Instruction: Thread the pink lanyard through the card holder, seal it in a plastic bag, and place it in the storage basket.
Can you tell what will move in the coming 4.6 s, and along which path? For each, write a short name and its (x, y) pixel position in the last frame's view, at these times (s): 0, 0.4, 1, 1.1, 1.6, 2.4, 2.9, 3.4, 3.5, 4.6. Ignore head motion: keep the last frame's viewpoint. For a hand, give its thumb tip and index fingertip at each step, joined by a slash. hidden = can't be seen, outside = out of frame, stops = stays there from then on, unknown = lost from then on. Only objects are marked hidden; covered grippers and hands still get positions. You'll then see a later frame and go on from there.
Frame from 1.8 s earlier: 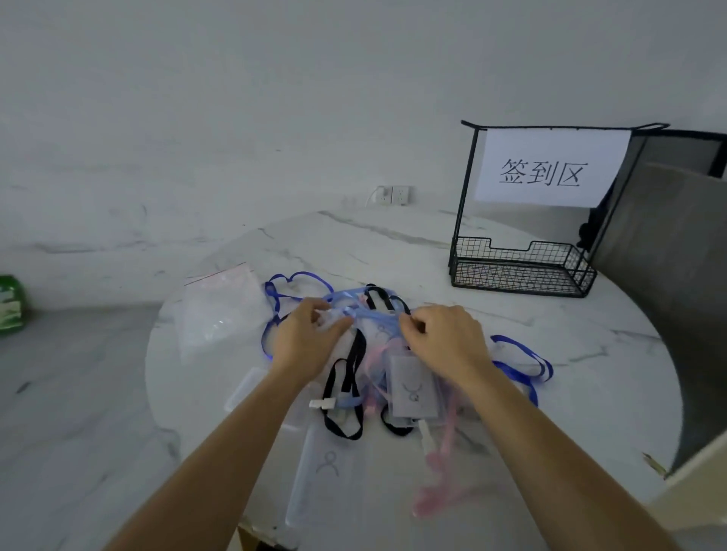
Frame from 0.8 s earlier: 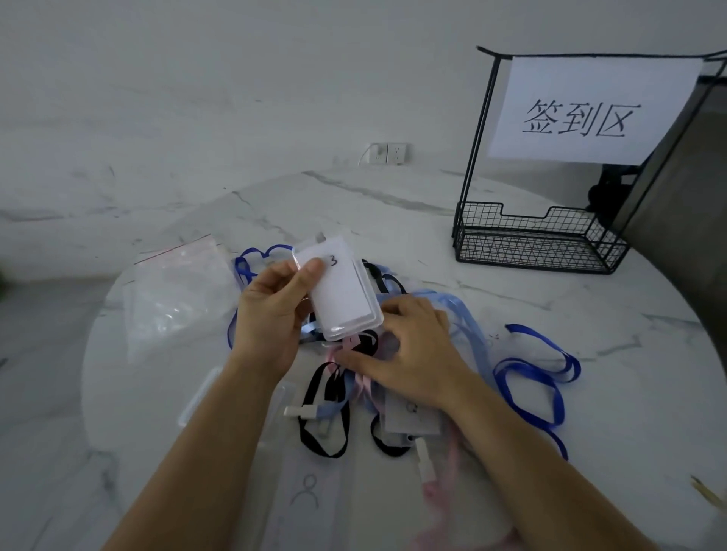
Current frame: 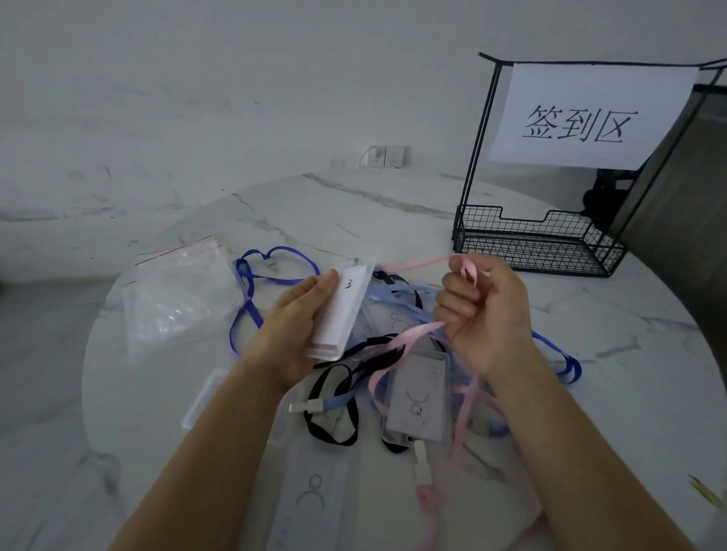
card holder with pink lanyard: (342, 310) (305, 270) (290, 258) (293, 264) (319, 269) (342, 267) (331, 278) (358, 302) (361, 303) (352, 309)
left hand: (338, 274)/(349, 289) (304, 275)/(310, 268) (284, 265)/(293, 260) (286, 268)/(287, 263) (309, 272)/(301, 262) (323, 273)/(319, 263) (322, 284)/(307, 283) (338, 275)/(354, 274) (335, 270)/(360, 294) (332, 273)/(326, 316)
right hand: (461, 259)/(457, 268) (407, 290)/(392, 307) (360, 327)/(368, 373) (369, 319)/(382, 364) (468, 205)/(469, 248) (384, 286)/(370, 305) (374, 307)/(360, 292) (377, 291)/(395, 260) (382, 287)/(399, 260) (367, 324)/(368, 318)

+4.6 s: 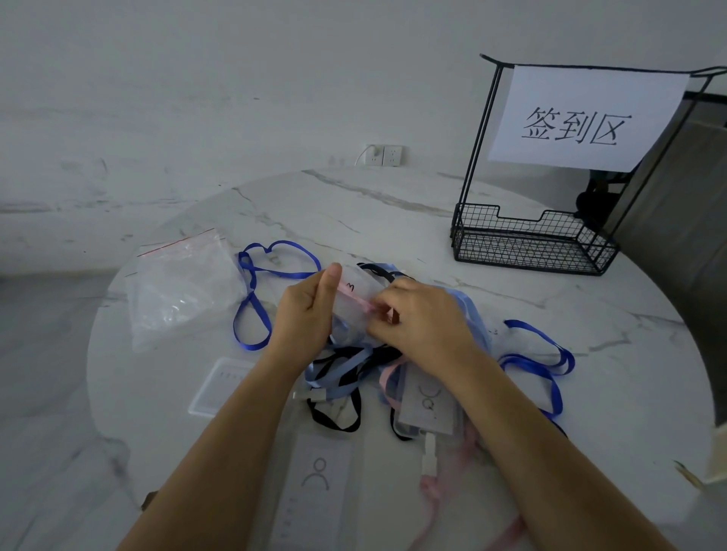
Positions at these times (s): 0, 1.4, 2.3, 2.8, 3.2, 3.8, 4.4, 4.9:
card holder with pink lanyard: (356, 301) (376, 296) (418, 271) (421, 271) (379, 295) (378, 298) (384, 299) (377, 298)
clear zip bag with red strip: (183, 284) (183, 284) (309, 300) (343, 294) (333, 250) (331, 260) (352, 263) (356, 301)
left hand: (337, 265)/(330, 307) (271, 253)/(277, 251) (259, 285)/(281, 284) (320, 306)/(310, 307) (296, 286)/(302, 270) (320, 289)/(323, 286) (348, 303)/(354, 298) (331, 263)/(343, 252)
right hand: (369, 316)/(370, 310) (390, 288)/(389, 291) (428, 269)/(425, 273) (437, 267)/(438, 255) (400, 284)/(388, 260) (397, 284)/(392, 273) (398, 276)/(401, 270) (404, 290)/(405, 284)

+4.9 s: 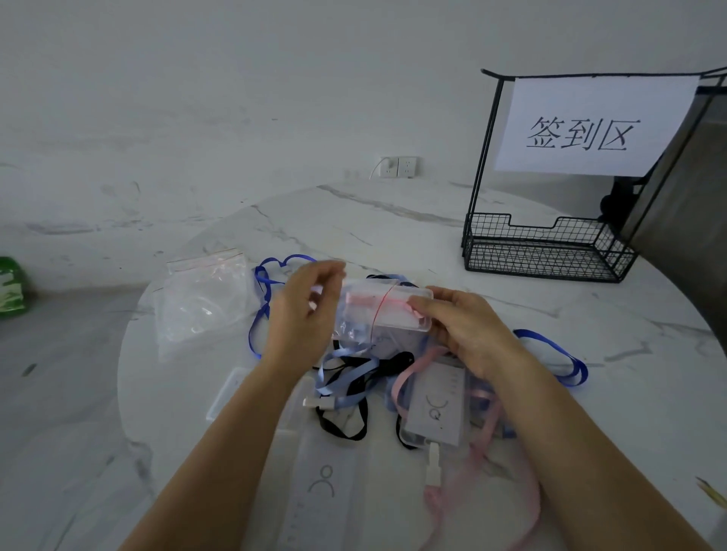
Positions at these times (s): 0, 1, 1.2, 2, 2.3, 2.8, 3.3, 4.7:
card holder with pink lanyard: (384, 309) (365, 332) (359, 329) (387, 318) (396, 349) (402, 350) (408, 361) (408, 381)
clear zip bag with red strip: (359, 312) (361, 327) (357, 322) (389, 300) (396, 335) (397, 333) (402, 344) (407, 363)
left hand: (336, 276)/(348, 265) (378, 262)/(380, 272) (372, 250)/(376, 264) (348, 234)/(360, 239) (351, 261)/(362, 272) (354, 270)/(362, 271) (369, 275)/(380, 278) (384, 285)/(390, 291)
right hand: (410, 301)/(412, 294) (393, 300)/(397, 289) (392, 296)/(386, 291) (422, 264)/(403, 256) (409, 282)/(396, 283) (425, 266)/(415, 278) (424, 277)/(415, 265) (408, 297)/(407, 298)

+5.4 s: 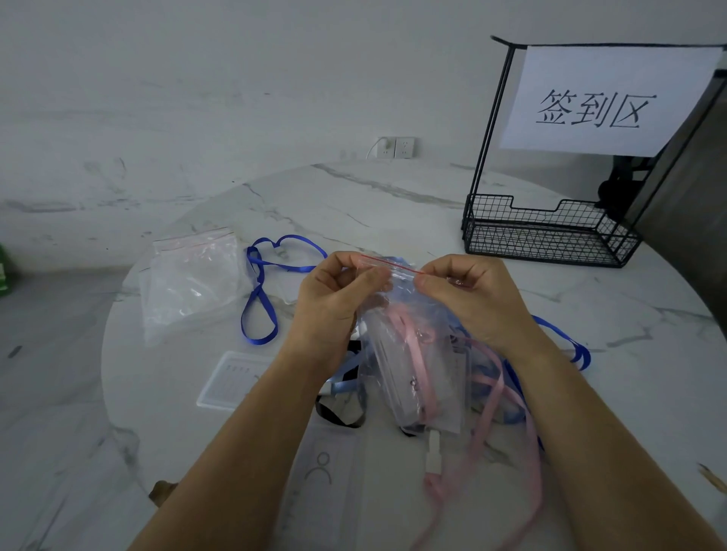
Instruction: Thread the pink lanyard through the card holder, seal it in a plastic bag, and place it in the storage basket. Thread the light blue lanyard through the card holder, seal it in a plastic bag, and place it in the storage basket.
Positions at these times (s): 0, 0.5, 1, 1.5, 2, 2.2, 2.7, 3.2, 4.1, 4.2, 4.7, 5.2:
card holder with pink lanyard: (407, 364) (403, 362) (394, 351) (392, 345) (388, 323) (394, 307) (504, 211) (516, 197) (495, 218) stops
clear zip bag with red strip: (409, 345) (406, 345) (395, 333) (390, 327) (388, 307) (393, 288) (512, 205) (521, 189) (498, 215) stops
left hand: (382, 275)/(378, 272) (382, 268)/(376, 263) (369, 264)/(361, 259) (358, 260)/(355, 257) (338, 253)/(348, 252) (325, 236)/(329, 228) (409, 276)/(414, 280) (421, 275)/(416, 276) (391, 247)/(393, 261) (379, 248)/(388, 251) (347, 295)/(358, 282) (362, 270)/(367, 254)
right hand: (416, 279)/(411, 282) (421, 276)/(418, 278) (434, 267)/(428, 273) (435, 263)/(425, 261) (400, 298)/(394, 302) (408, 280)/(403, 285) (525, 203)/(517, 211) (527, 184)/(525, 197) (493, 221)/(491, 230) (478, 248)/(462, 253) (435, 273)/(432, 274) (464, 232)/(453, 230)

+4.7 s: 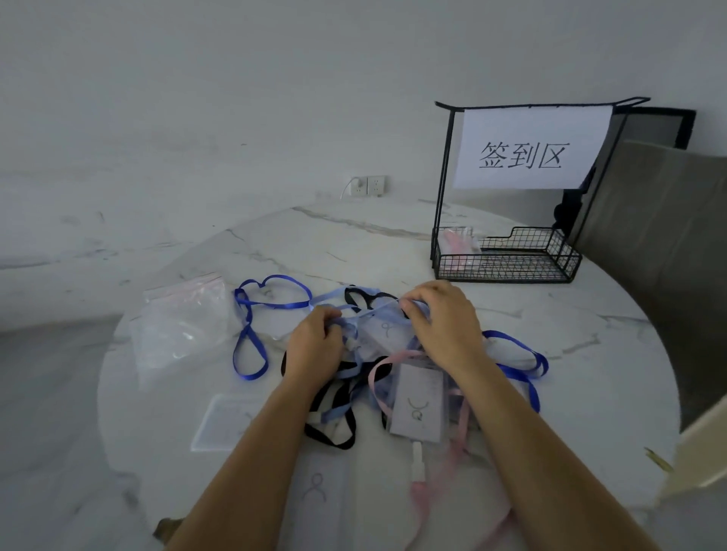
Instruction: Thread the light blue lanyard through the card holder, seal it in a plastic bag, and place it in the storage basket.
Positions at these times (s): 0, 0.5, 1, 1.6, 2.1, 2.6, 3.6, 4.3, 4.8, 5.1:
card holder with light blue lanyard: (385, 333) (387, 331) (386, 326) (370, 317) (391, 311) (342, 322) (340, 313) (320, 279) (307, 288) (336, 293)
left hand: (330, 326)/(339, 312) (341, 302)/(344, 287) (293, 287)/(320, 304) (290, 287)/(313, 292) (298, 294)/(298, 283) (326, 302)/(334, 292) (329, 301)/(343, 280) (315, 289)/(304, 286) (303, 293)/(286, 290) (327, 295)/(317, 280)
right hand: (406, 299)/(404, 300) (424, 263)/(414, 261) (457, 285)/(454, 270) (365, 326)/(369, 319) (403, 301)/(395, 310) (454, 274)/(429, 286) (397, 313)/(394, 279) (378, 305)/(383, 339) (386, 309)/(424, 345) (411, 294)/(454, 327)

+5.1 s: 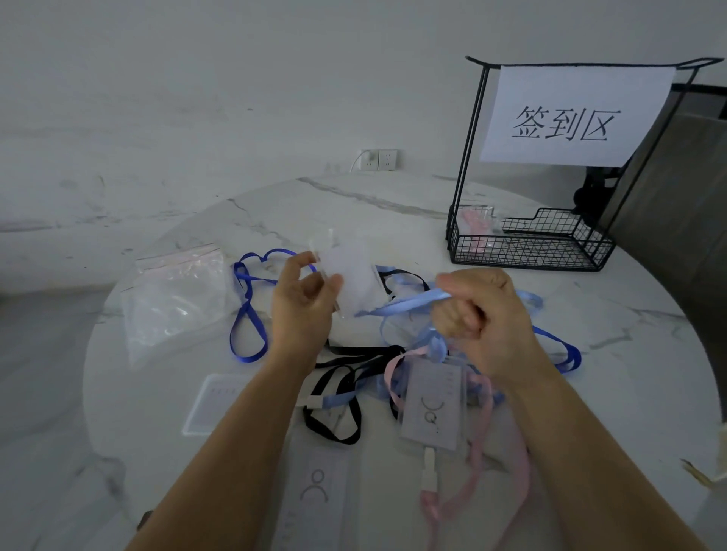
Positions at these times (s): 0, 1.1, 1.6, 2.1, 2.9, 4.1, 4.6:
card holder with light blue lanyard: (346, 273) (359, 272) (353, 282) (382, 302) (378, 289) (382, 296) (391, 285)
left hand: (336, 274)/(325, 257) (342, 277)/(345, 263) (346, 289)/(332, 277) (362, 279)/(374, 266) (355, 278)/(372, 275) (346, 276)/(354, 262) (281, 264)/(283, 252)
right hand: (437, 279)/(485, 320) (390, 302)/(375, 320) (397, 292)/(389, 284) (390, 289)/(405, 267) (389, 302)/(383, 289) (408, 273)/(405, 263) (400, 286)/(405, 287)

